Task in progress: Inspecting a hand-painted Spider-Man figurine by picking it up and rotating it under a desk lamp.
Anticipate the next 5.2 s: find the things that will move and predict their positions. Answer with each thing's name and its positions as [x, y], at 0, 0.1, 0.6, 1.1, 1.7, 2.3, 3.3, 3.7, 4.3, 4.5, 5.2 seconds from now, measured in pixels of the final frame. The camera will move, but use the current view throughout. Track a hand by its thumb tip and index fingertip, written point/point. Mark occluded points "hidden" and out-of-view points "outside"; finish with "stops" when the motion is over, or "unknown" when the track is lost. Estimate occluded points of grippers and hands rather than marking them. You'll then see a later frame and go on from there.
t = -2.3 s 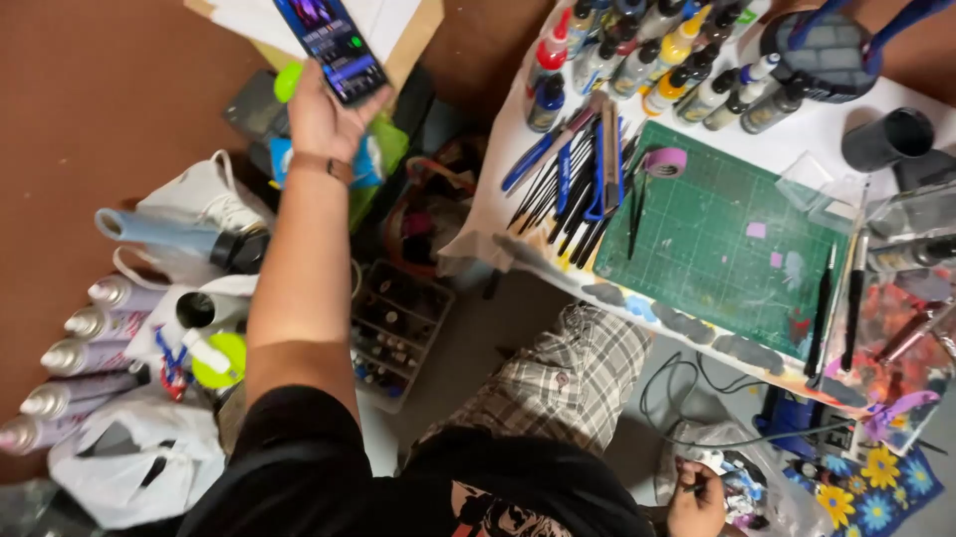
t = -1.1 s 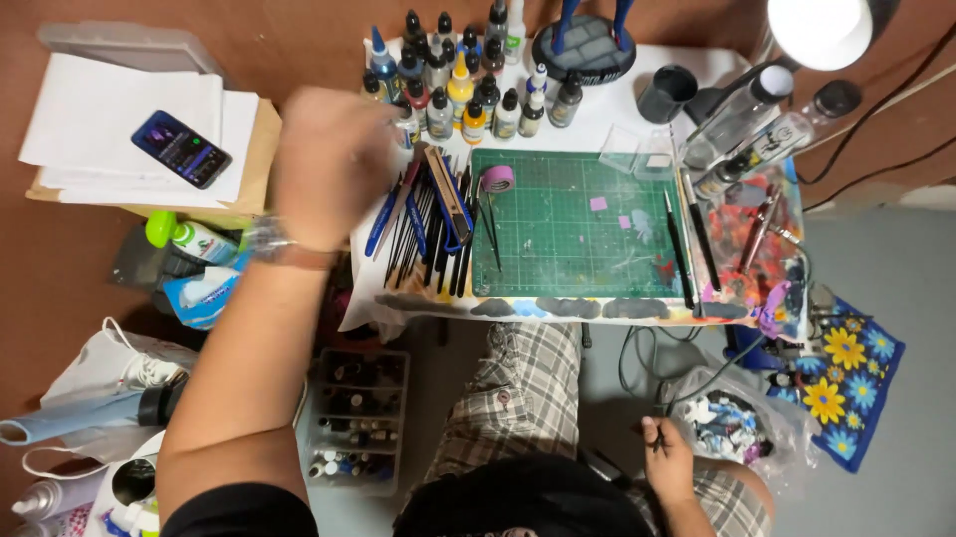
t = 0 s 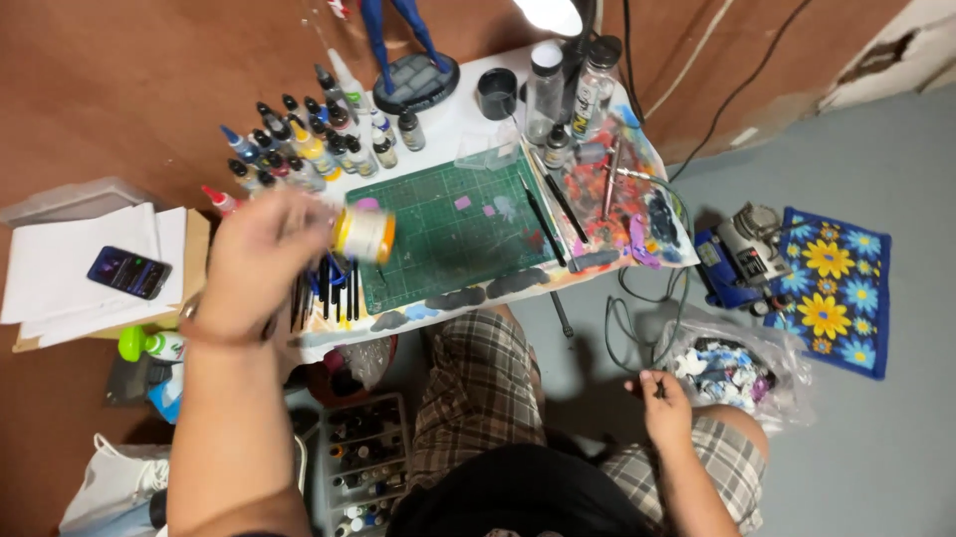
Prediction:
orange paint bottle with black cap: [358, 234] [390, 289] [557, 455] [586, 447] [590, 429] hidden [533, 528] [531, 520] [544, 512] [548, 504] [567, 452]
thin black paintbrush: [660, 391] [658, 388] [645, 386] hidden hidden [590, 409] [604, 406] [610, 405] hidden hidden hidden
left hand: [327, 234]/[328, 218] [367, 306]/[366, 284] [553, 458]/[553, 440] [576, 450]/[585, 435] [607, 450]/[615, 429] [588, 438]/[554, 430] outside outside/[565, 536] outside/[556, 532] [531, 532]/[573, 523] [570, 466]/[584, 455]
right hand: [645, 373]/[639, 383] [643, 374]/[639, 382] [633, 375]/[629, 381] [626, 380]/[618, 370] [584, 408]/[574, 405] [577, 399]/[573, 399] [588, 397]/[584, 405] [592, 395]/[587, 406] [591, 396]/[591, 410] [590, 396]/[588, 417] [591, 406]/[590, 416]

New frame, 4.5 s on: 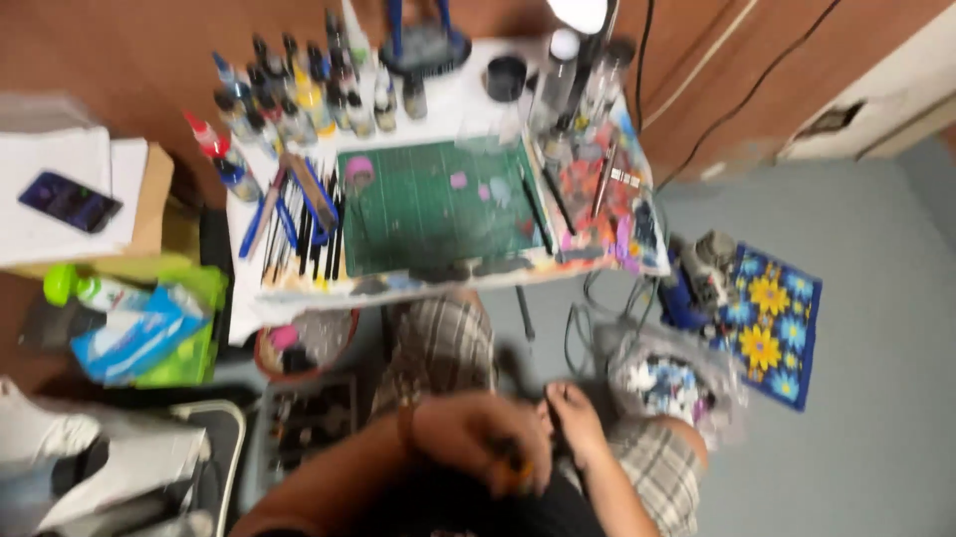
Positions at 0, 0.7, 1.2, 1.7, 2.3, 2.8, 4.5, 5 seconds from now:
orange paint bottle with black cap: [515, 465] [528, 431] [506, 380] [495, 393] [496, 389] [497, 388] [460, 338] [430, 365]
left hand: [500, 487]/[539, 486] [530, 444]/[545, 434] [506, 391]/[509, 374] [510, 410]/[479, 394] [510, 408]/[492, 392] [510, 409]/[504, 384] [486, 337]/[484, 334] [450, 351]/[445, 332]
right hand: [549, 386]/[545, 407] [549, 396]/[546, 406] [548, 388]/[544, 394] [551, 382]/[546, 391] [551, 386]/[546, 392] [550, 387]/[546, 392] [571, 366]/[560, 375] unknown

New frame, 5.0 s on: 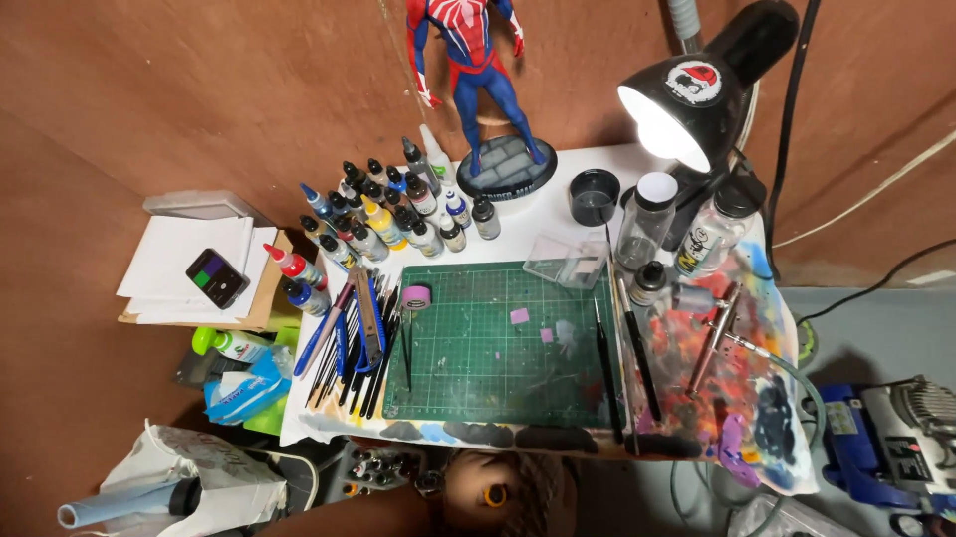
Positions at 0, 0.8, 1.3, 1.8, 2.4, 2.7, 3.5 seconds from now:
orange paint bottle with black cap: [494, 494] outside [463, 286] [467, 284] [464, 296] stops
left hand: [518, 485]/[517, 457] outside [483, 292]/[487, 274] [486, 292]/[483, 272] [490, 124]/[449, 84] [501, 126]/[490, 96] [487, 109]/[485, 81]

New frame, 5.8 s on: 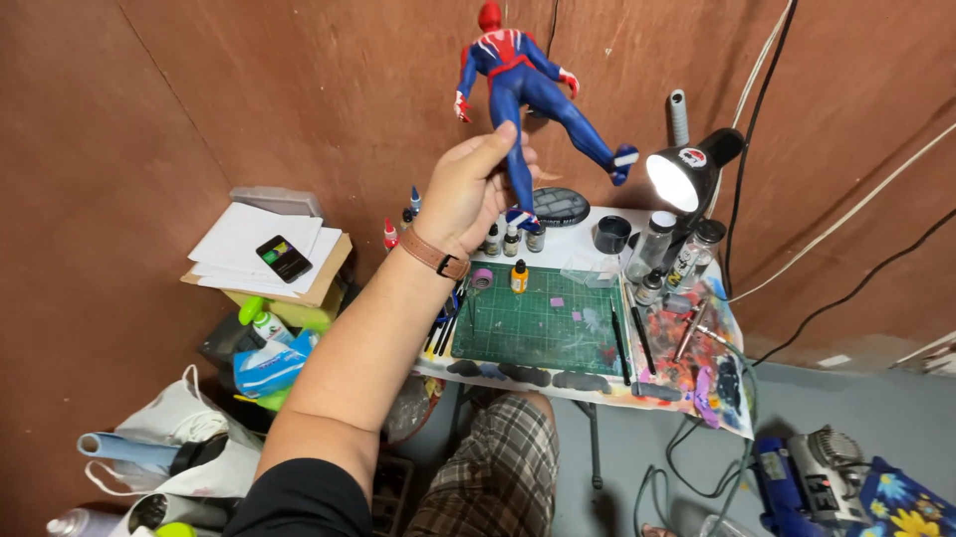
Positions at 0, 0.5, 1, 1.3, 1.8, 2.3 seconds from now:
Spider-Man figurine: [514, 82] [521, 102] [522, 106] [529, 104] [497, 78] [397, 191]
left hand: [509, 126]/[524, 139] [528, 141]/[529, 157] [518, 148]/[526, 161] [515, 151]/[528, 168] [491, 157]/[502, 153] [425, 256]/[414, 246]

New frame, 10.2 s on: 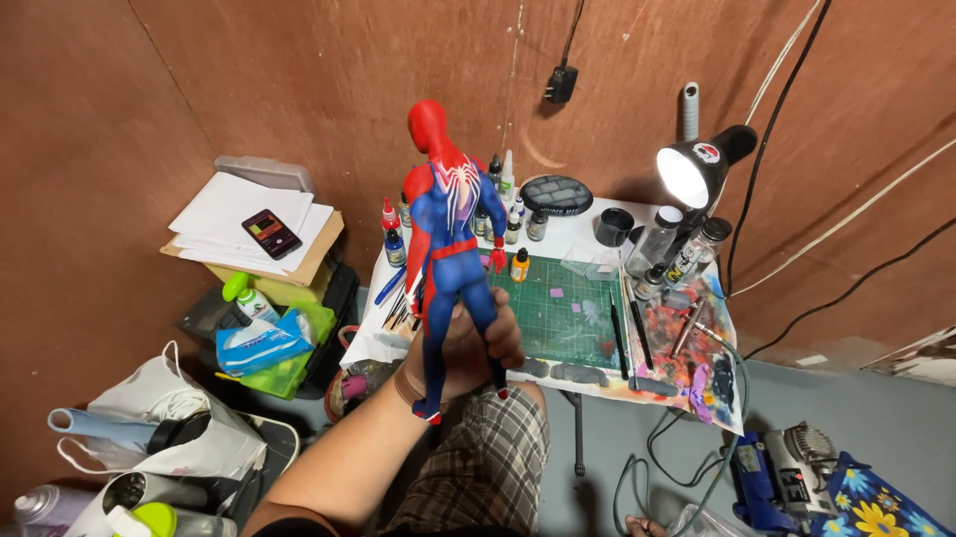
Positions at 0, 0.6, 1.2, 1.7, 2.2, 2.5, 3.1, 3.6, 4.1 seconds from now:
Spider-Man figurine: [453, 254] [454, 261] [491, 296] [603, 374] [666, 378] [668, 376] [640, 379] stops
thin black paintbrush: hidden hidden outside [651, 496] [661, 491] [665, 490] [647, 497] stops
left hand: [473, 313]/[503, 297] [474, 326]/[506, 309] [518, 375]/[529, 326] [618, 423]/[647, 401] [637, 416]/[660, 402] [603, 417]/[619, 396] [611, 464]/[614, 441] [616, 459]/[615, 436] [619, 467]/[619, 443]

